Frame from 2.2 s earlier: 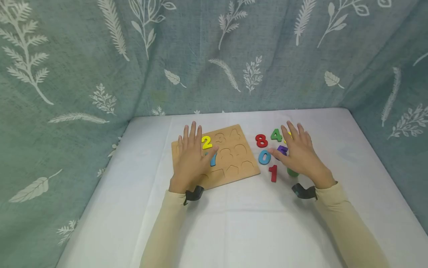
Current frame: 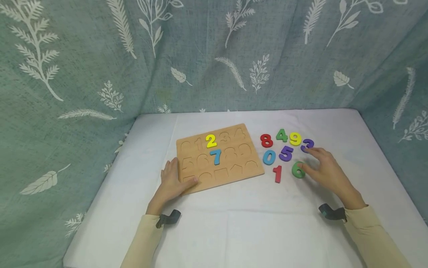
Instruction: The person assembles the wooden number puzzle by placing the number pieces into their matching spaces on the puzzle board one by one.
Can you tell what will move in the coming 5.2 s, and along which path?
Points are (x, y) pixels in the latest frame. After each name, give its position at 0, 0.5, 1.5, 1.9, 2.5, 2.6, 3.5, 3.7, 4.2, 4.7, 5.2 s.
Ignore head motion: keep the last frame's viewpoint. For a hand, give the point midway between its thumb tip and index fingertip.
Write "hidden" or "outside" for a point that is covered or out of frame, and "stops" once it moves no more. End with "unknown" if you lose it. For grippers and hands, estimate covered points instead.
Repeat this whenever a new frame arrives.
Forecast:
green number 6 piece: (298, 170) (298, 170) (300, 168) (300, 168) (300, 169) (300, 168) (291, 162) (287, 160) (271, 156) (260, 153) (249, 153)
right hand: (293, 159) (295, 162) (291, 169) (291, 169) (290, 169) (289, 168) (281, 162) (276, 161) (261, 156) (249, 153) (239, 152)

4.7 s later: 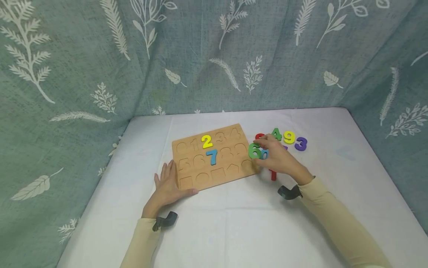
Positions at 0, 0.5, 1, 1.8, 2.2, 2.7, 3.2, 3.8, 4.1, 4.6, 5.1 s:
green number 6 piece: (255, 152) (245, 152) (231, 151) (215, 152) (209, 153) (204, 157) (200, 160) stops
right hand: (245, 153) (235, 151) (221, 151) (205, 152) (200, 154) (194, 157) (191, 159) stops

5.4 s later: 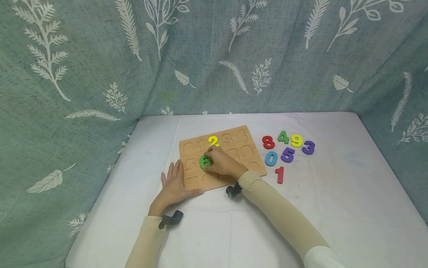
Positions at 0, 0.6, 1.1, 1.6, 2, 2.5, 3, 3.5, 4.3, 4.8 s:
right hand: (197, 162) (197, 159) (208, 149) (238, 138) (265, 132) (293, 133) (303, 138) (302, 144) stops

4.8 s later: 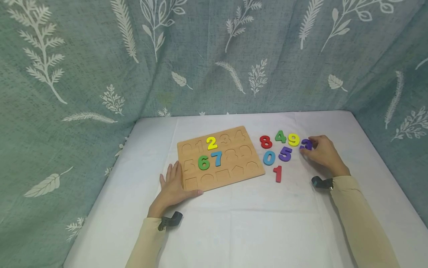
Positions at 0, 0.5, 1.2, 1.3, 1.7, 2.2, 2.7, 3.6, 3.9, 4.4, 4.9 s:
purple number 3 piece: (306, 145) (304, 143) (291, 139) (290, 138) (281, 137) (272, 133) (261, 132) (244, 131) (239, 132) (233, 134) (229, 136)
right hand: (297, 145) (293, 143) (282, 139) (280, 138) (272, 137) (262, 134) (251, 132) (233, 131) (229, 132) (223, 134) (219, 135)

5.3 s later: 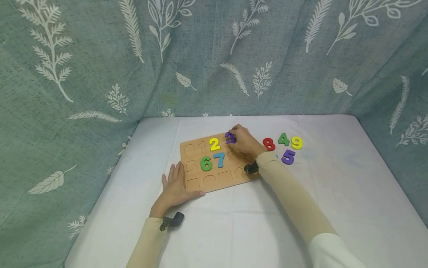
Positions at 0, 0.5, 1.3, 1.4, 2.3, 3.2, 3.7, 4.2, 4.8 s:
right hand: (220, 138) (218, 140) (218, 141) (218, 140) (230, 132) (267, 127) (288, 131) (293, 136) (291, 141)

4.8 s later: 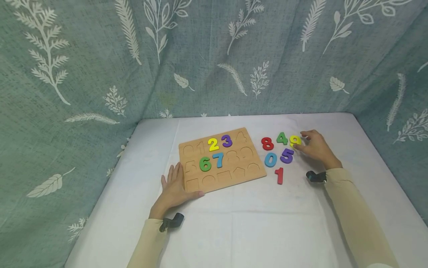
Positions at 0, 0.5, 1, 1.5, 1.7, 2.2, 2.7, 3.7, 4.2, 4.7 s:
yellow number 9 piece: (296, 141) (295, 141) (295, 141) (295, 141) (296, 141) (296, 141) (293, 140) (282, 137) (276, 135) (268, 137)
right hand: (289, 140) (287, 141) (286, 141) (286, 142) (286, 142) (287, 142) (283, 141) (272, 139) (266, 137) (258, 138)

